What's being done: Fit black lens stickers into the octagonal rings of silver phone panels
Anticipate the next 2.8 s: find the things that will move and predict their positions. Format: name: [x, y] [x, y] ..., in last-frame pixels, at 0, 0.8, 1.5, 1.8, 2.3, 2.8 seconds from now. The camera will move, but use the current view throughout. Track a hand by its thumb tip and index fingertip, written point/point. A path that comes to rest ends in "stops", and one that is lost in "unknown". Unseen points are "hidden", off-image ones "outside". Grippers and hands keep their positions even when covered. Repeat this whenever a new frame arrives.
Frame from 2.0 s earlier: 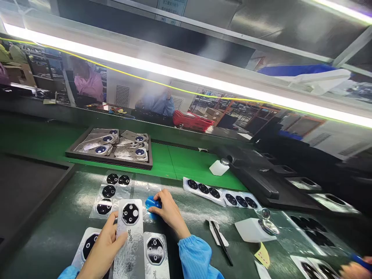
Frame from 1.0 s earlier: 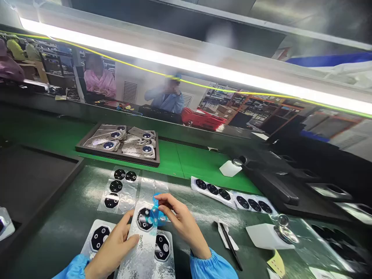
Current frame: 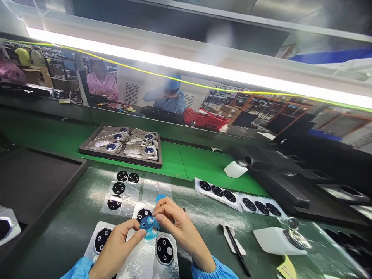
left hand: [146, 228]/[140, 239] [149, 238]/[144, 209] stops

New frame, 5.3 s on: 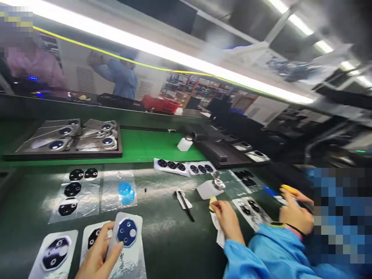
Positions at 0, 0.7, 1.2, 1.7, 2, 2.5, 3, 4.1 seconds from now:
silver phone back panel: [126, 252] [123, 260] [123, 260] [121, 254] [123, 263] [118, 272] [118, 273] [118, 278]
blue protective film: [127, 232] [126, 236] [127, 234] [124, 232] [127, 237] [124, 239] [123, 240] [124, 245]
left hand: [123, 239]/[119, 223] [123, 241]/[122, 225] [123, 240]/[121, 224] [123, 236]/[118, 220] [125, 242]/[123, 225] [125, 247]/[124, 229] [124, 248]/[123, 230] [125, 255]/[125, 232]
right hand: [209, 200]/[210, 203] [210, 202]/[211, 206] [204, 199]/[205, 194] [212, 199]/[214, 194] [171, 229]/[168, 235] [134, 243]/[130, 251] [133, 240]/[129, 249] [132, 242]/[126, 248]

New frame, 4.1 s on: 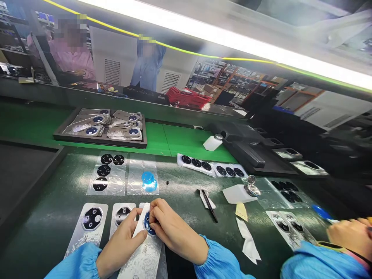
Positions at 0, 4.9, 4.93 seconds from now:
right hand: [156, 222]/[152, 226] [166, 201]/[160, 200] [167, 201]/[160, 200]

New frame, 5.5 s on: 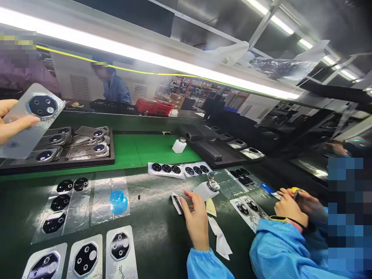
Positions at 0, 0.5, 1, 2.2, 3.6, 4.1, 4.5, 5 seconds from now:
silver phone back panel: hidden outside [164, 272] stops
blue protective film: hidden [146, 255] [156, 237] [159, 240] stops
small white wiping cloth: [177, 203] [174, 204] [185, 251] [164, 221] [179, 236] [162, 224] [159, 222] [167, 243]
thin black stick tool: [180, 205] [179, 207] [202, 261] [173, 226] [185, 244] [166, 231] [164, 229] [172, 221]
right hand: [179, 199]/[179, 193] [177, 205]/[174, 203] [191, 254]/[184, 248] [168, 226]/[164, 225] [173, 244]/[175, 249] [159, 231]/[154, 224] [158, 228]/[153, 224] [167, 240]/[156, 241]

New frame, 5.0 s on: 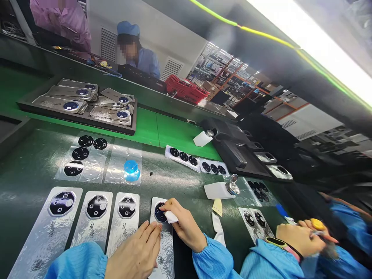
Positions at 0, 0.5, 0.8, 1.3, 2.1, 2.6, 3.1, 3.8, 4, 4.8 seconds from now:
blue protective film: [160, 212] [169, 219] [186, 189] [131, 169] stops
small white wiping cloth: [171, 217] [181, 213] [197, 187] [136, 160] [167, 214] [161, 218] [164, 232] [166, 231] [159, 230] [160, 232]
thin black stick tool: [179, 201] [189, 197] [195, 194] [139, 165] [172, 223] [177, 234] [179, 240] [184, 248] [182, 252] [183, 249]
left hand: [162, 258]/[161, 233] [158, 252]/[161, 234] [157, 252]/[161, 234] [157, 249]/[160, 234] [164, 223]/[159, 217] [162, 219]/[156, 221] [165, 224]/[161, 228] [165, 237]/[164, 238] [157, 232]/[160, 241] [160, 232]/[160, 241]
right hand: [169, 214]/[160, 212] [176, 209]/[169, 214] [186, 187]/[182, 188] [137, 167]/[134, 165] [166, 218]/[165, 216] [170, 230]/[166, 209] [171, 231]/[162, 221] [175, 239]/[169, 225] [175, 243]/[171, 223] [176, 242]/[168, 226]

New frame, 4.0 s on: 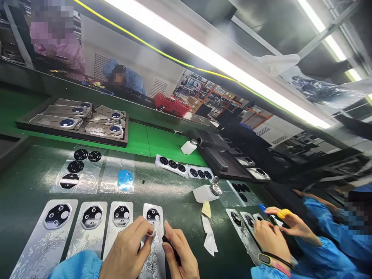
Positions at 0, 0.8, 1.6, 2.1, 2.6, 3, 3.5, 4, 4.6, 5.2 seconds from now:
small white wiping cloth: [152, 232] [154, 235] [151, 236] [152, 255] [221, 190] [217, 188] [217, 190] [172, 210] [156, 215] [156, 215]
left hand: [150, 235]/[154, 243] [153, 234]/[153, 243] [153, 237]/[150, 247] [166, 246]/[163, 261] [147, 249]/[154, 245] [148, 254]/[152, 243] [149, 253]/[153, 243] [149, 253]/[156, 241] [152, 258]/[156, 242] [152, 256]/[156, 243]

